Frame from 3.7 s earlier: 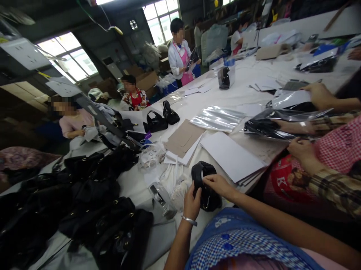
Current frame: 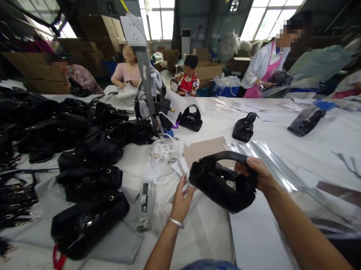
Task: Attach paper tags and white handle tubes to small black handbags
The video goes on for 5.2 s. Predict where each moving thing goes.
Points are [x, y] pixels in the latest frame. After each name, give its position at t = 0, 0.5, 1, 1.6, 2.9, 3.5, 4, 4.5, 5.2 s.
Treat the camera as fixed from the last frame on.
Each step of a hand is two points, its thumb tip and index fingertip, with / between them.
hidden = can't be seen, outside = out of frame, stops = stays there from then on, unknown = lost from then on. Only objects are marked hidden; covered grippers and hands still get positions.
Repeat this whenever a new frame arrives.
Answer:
small black handbag: [223, 182] [218, 213] [212, 232] [209, 233] [219, 138] [228, 126] stops
small black handbag: [190, 119] [190, 119] [190, 119] [190, 119] [190, 119] [190, 119] [191, 120] [212, 143] [213, 241]
left hand: [192, 187]/[186, 174] [195, 220]/[186, 199] [200, 232]/[191, 210] [216, 252]/[210, 235] unknown
right hand: [246, 159]/[247, 171] [248, 222]/[247, 235] [234, 224]/[228, 232] [218, 242]/[209, 232] [223, 120]/[224, 121] [229, 115]/[233, 111] [191, 110]/[193, 108] [211, 123]/[213, 122] [220, 225]/[224, 220]

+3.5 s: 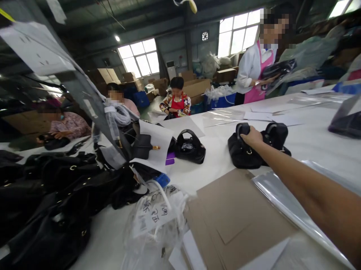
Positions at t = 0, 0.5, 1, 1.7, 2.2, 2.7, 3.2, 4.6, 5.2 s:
small black handbag: [189, 148] [190, 151] [241, 221] hidden hidden hidden hidden hidden hidden
right hand: [243, 135]/[247, 128] [186, 140]/[189, 135] [229, 188]/[231, 180] unknown

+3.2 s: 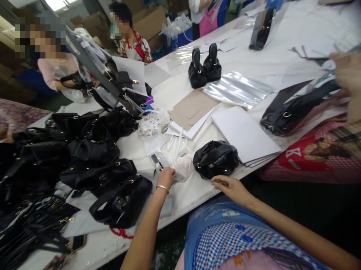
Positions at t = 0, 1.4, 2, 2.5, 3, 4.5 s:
paper hang tag with string: hidden [233, 203] [228, 186] [223, 182] [215, 191] [215, 178]
left hand: [176, 176]/[175, 175] [196, 179]/[197, 183] [200, 169]/[199, 165] [200, 167]/[200, 165] [191, 174]/[193, 174] [205, 176]/[207, 176]
right hand: [215, 184]/[212, 182] [215, 184]/[213, 184] [211, 172]/[209, 170] [207, 170]/[206, 169] [212, 183]/[211, 178] [210, 175]/[209, 172]

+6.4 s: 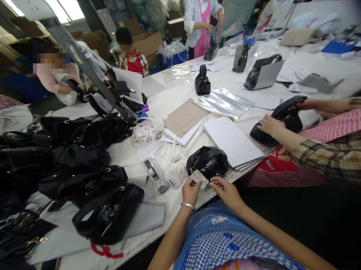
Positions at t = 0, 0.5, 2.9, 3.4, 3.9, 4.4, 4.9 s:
small black handbag: [207, 164] [207, 164] [212, 172] [213, 171] [213, 170] [208, 168] [210, 166]
paper hang tag with string: [199, 179] [218, 168] hidden hidden hidden hidden hidden
right hand: [211, 184]/[210, 182] [224, 170]/[221, 170] [224, 177]/[222, 164] [224, 174]/[218, 166] [223, 173]/[218, 169] [219, 170]/[213, 169] [217, 166]/[214, 167]

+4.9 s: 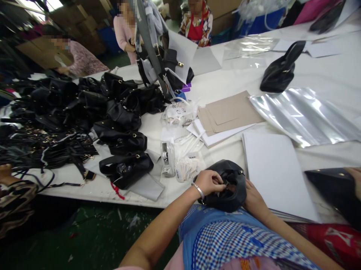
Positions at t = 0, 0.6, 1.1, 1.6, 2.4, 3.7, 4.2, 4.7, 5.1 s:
small black handbag: [223, 186] [222, 184] [222, 185] [222, 184] [225, 183] [220, 171] stops
white handle tube: hidden hidden hidden hidden hidden hidden [192, 142] [190, 139] [213, 187]
left hand: [225, 185]/[222, 182] [219, 180]/[214, 170] [217, 179]/[216, 173] [217, 179]/[217, 174] [221, 166]/[222, 159] [163, 169]/[167, 168] [190, 150]/[191, 146] [192, 137]/[194, 137] [207, 203]/[213, 196]
right hand: [233, 192]/[228, 189] [229, 188]/[225, 183] [226, 180]/[222, 180] [224, 182]/[222, 178] [226, 183]/[226, 177] [215, 228]/[215, 229] [210, 256]/[208, 256] unknown

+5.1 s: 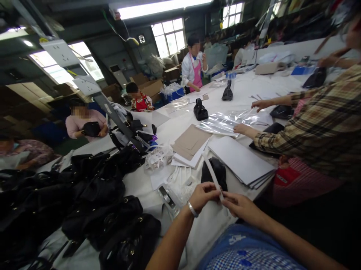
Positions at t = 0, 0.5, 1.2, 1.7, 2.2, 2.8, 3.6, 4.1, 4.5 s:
small black handbag: [214, 176] [217, 179] [222, 178] [222, 178] [222, 177] [222, 178] [214, 179] [218, 178] [218, 178]
white handle tube: [215, 181] [243, 191] [230, 188] [229, 183] [237, 187] [231, 177] [210, 162] hidden hidden
left hand: [219, 191]/[219, 188] [206, 175]/[207, 169] [212, 168]/[211, 162] [215, 168]/[213, 156] [216, 168]/[213, 156] [214, 163]/[215, 157] [212, 164]/[214, 167] [219, 162]/[215, 164] [221, 163]/[215, 164]
right hand: [222, 199]/[217, 195] [256, 211]/[255, 216] [227, 182]/[228, 189] [226, 178]/[226, 183] [237, 187]/[238, 195] [226, 171]/[225, 176] [217, 173]/[214, 175] [220, 171]/[217, 174] [222, 177]/[218, 177]

